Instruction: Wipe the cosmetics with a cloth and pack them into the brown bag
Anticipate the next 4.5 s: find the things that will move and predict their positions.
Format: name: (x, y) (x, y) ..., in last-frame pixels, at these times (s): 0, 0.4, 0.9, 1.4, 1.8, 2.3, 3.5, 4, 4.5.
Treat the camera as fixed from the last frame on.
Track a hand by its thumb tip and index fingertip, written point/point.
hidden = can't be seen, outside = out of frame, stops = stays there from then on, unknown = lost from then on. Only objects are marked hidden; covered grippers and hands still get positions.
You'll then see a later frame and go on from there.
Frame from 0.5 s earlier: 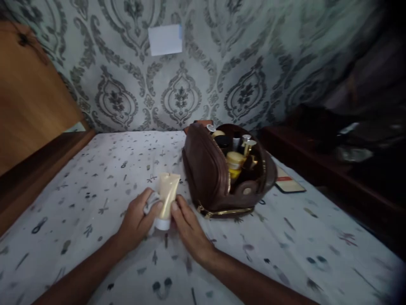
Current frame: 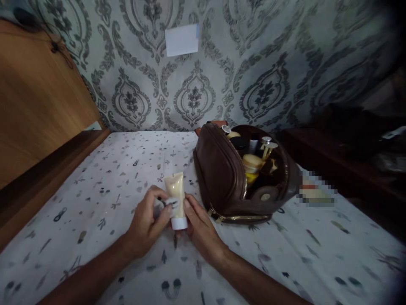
cream cosmetic tube with white cap: (177, 200) (172, 207) (167, 214) (173, 202) (174, 198) (173, 197) (174, 193) (169, 199) (170, 198)
small white cloth: (167, 203) (159, 198) (154, 188) (156, 190) (162, 197) (164, 205) (165, 207) (152, 193) (159, 197)
left hand: (166, 203)/(167, 199) (163, 196)/(164, 196) (155, 188)/(160, 182) (158, 189)/(162, 184) (166, 197)/(169, 190) (170, 205)/(175, 198) (170, 205)/(175, 200) (158, 190)/(161, 186) (165, 196)/(167, 193)
right hand: (183, 198)/(175, 199) (177, 204)/(167, 203) (172, 210)/(162, 208) (179, 202)/(170, 197) (182, 202)/(172, 193) (179, 205)/(170, 196) (182, 204)/(174, 192) (178, 207)/(172, 199) (180, 206)/(173, 191)

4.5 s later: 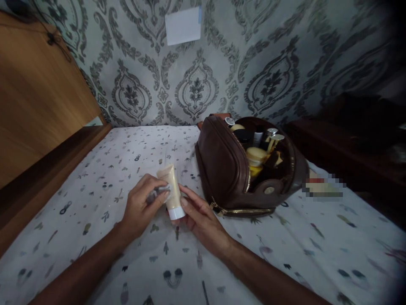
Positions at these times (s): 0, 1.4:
small white cloth: (160, 191) (173, 205)
left hand: (166, 190)/(168, 186) (174, 203)/(181, 200)

